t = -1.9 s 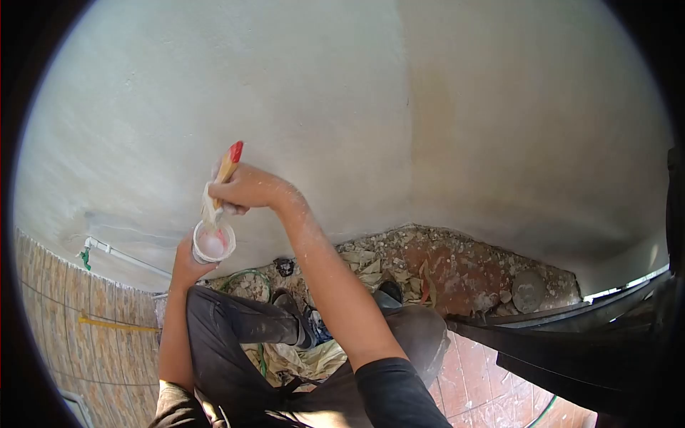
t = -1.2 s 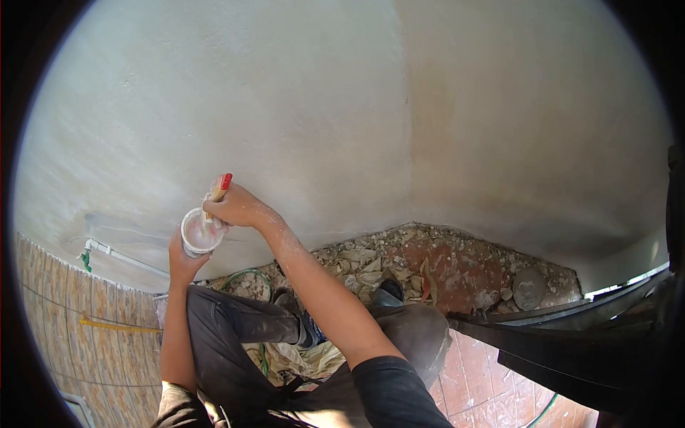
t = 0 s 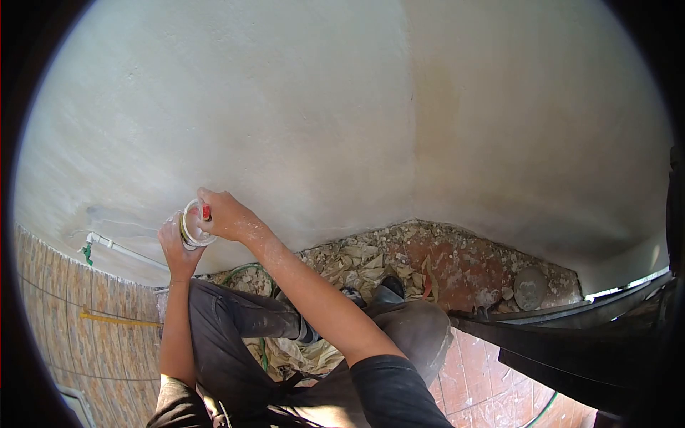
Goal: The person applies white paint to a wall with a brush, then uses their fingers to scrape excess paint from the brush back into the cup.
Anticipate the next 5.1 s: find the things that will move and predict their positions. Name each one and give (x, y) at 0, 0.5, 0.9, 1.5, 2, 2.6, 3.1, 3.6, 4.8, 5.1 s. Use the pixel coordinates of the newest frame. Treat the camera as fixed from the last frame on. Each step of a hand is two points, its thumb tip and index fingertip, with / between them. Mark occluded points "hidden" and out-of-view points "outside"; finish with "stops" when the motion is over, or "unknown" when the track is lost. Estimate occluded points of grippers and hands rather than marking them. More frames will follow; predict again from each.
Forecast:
small white paint cup: (196, 225) (186, 219) (170, 217) (149, 233) (150, 232) (151, 231) (151, 230) (161, 227) (159, 230) (159, 232)
wooden paintbrush with red tip: (204, 216) (209, 195) (217, 184) (386, 54) (435, 137) (435, 123) (452, 144) (436, 159) (478, 74) (453, 144)
left hand: (208, 239)/(178, 212) (199, 238)/(172, 215) (186, 228)/(162, 214) (150, 228)/(138, 227) (151, 229)/(138, 227) (152, 228)/(139, 227) (154, 228)/(141, 226) (163, 228)/(152, 224) (157, 230)/(148, 229) (157, 229)/(148, 228)
right hand: (202, 221)/(207, 205) (205, 203)/(205, 195) (213, 182)/(210, 190) (373, 37)/(365, 36) (434, 135)/(432, 130) (436, 111)/(435, 106) (452, 135)/(450, 131) (435, 147)/(430, 150) (467, 71)/(464, 67) (446, 136)/(446, 133)

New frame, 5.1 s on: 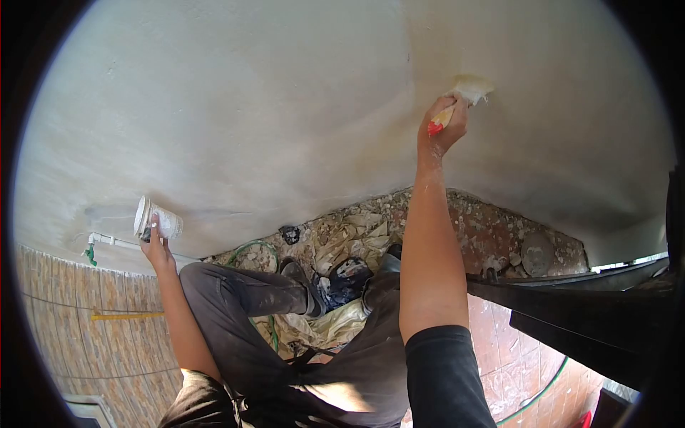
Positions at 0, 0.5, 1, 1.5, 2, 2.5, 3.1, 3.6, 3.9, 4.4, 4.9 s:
wooden paintbrush with red tip: (455, 105) (452, 152) (463, 26) (429, 91) (426, 95) (434, 157) (444, 81) (428, 81) (423, 97) (422, 140) (427, 135)
right hand: (448, 97)/(447, 94) (446, 142)/(448, 144) (457, 12)/(448, 10) (419, 83)/(421, 78) (415, 87)/(420, 81) (427, 147)/(427, 150) (442, 68)/(435, 69) (421, 70)/(419, 66) (417, 90)/(415, 84) (415, 133)/(414, 130) (414, 130)/(419, 129)

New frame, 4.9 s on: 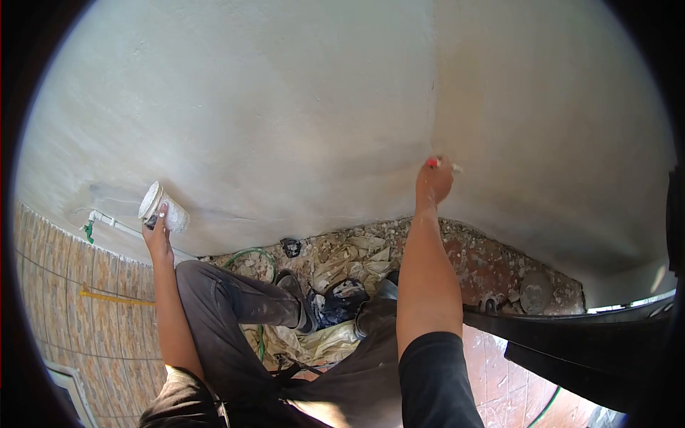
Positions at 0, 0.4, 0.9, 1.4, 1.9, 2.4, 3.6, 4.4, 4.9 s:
wooden paintbrush with red tip: (441, 165) (427, 50) (421, 156) (420, 185) (415, 70) (450, 109) (459, 203) (464, 196) (462, 203)
right hand: (429, 159)/(434, 158) (413, 27)/(401, 26) (410, 153)/(419, 146) (412, 165)/(418, 165) (405, 51)/(399, 65) (462, 102)/(451, 105) (461, 196)/(457, 200) (464, 189)/(459, 194) (461, 198)/(457, 203)

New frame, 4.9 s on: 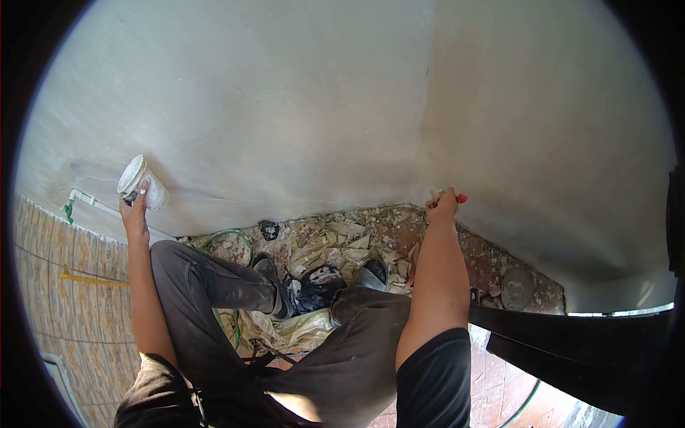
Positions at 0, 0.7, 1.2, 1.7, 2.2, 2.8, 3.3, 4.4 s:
small white paint cup: (142, 183) (143, 183) (143, 182) (150, 178) (162, 188) (205, 183) (197, 185) (191, 198)
wooden paintbrush with red tip: (447, 196) (446, 197) (459, 206) (477, 217) (335, 130) (203, 166) (182, 189) (185, 197)
left hand: (145, 184)/(134, 177) (145, 184)/(134, 176) (144, 181)/(135, 176) (158, 189)/(146, 172) (169, 214)/(151, 178) (214, 211)/(194, 165) (207, 208)/(181, 164) (203, 213)/(176, 170)
right hand: (446, 190)/(443, 195) (444, 190)/(442, 195) (459, 198)/(456, 204) (472, 205)/(466, 211) (328, 127)/(324, 110) (199, 158)/(211, 148) (175, 193)/(190, 184) (176, 206)/(189, 190)

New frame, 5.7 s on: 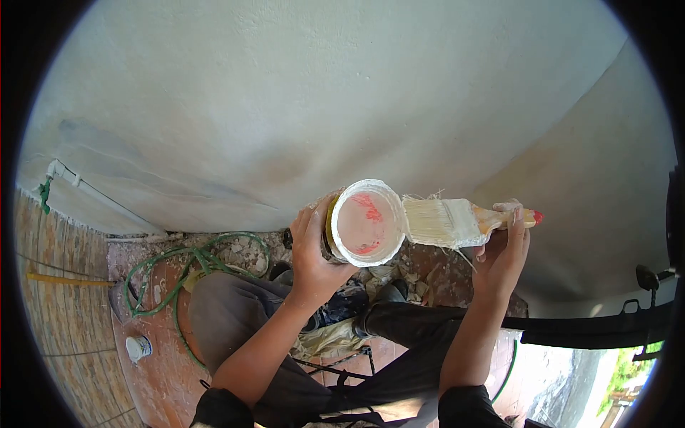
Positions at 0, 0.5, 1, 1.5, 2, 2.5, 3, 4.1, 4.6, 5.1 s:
small white paint cup: (364, 224) (367, 227) (366, 227) (364, 228) (363, 229) (358, 222) (358, 221) (335, 208) stops
wooden paintbrush with red tip: (474, 221) (507, 200) (520, 198) (576, 203) (567, 192) (607, 181) hidden hidden (607, 122) (641, 84)
left hand: (373, 251)/(336, 195) (377, 255)/(344, 201) (376, 255)/(343, 203) (374, 255)/(341, 201) (373, 257)/(342, 202) (369, 254)/(334, 196) (370, 260)/(333, 196) (364, 245)/(312, 185) stops
right hand: (523, 204)/(501, 205) (544, 209)/(522, 212) (547, 215)/(528, 213) (583, 238)/(578, 217) (565, 221)/(569, 204) (599, 205)/(610, 194) unknown

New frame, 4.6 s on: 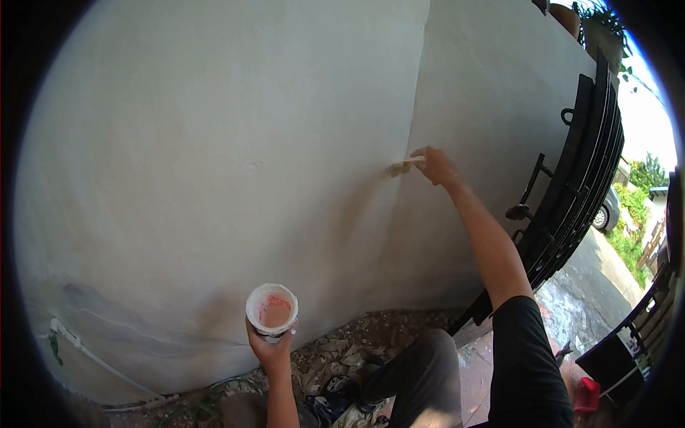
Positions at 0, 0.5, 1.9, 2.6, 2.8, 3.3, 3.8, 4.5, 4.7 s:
small white paint cup: (272, 311) (272, 311) (267, 310) (281, 313) (296, 314) (288, 315) (292, 315) (286, 316) (282, 315)
wooden paintbrush with red tip: (413, 162) (426, 108) (377, 264) (326, 282) (341, 266) (333, 272) (326, 289) (327, 302) (321, 299)
left hand: (295, 322)/(259, 305) (296, 323)/(261, 305) (286, 322)/(257, 305) (292, 329)/(263, 307) (300, 328)/(277, 305) (298, 330)/(269, 309) (304, 330)/(269, 307) (300, 328)/(265, 308) (299, 328)/(261, 308)
right hand: (417, 163)/(415, 157) (426, 122)/(429, 108) (379, 276)/(381, 265) (341, 278)/(339, 281) (363, 258)/(355, 261) (367, 259)/(353, 261) (353, 272)/(344, 277) (350, 279)/(347, 292) (350, 272)/(342, 284)

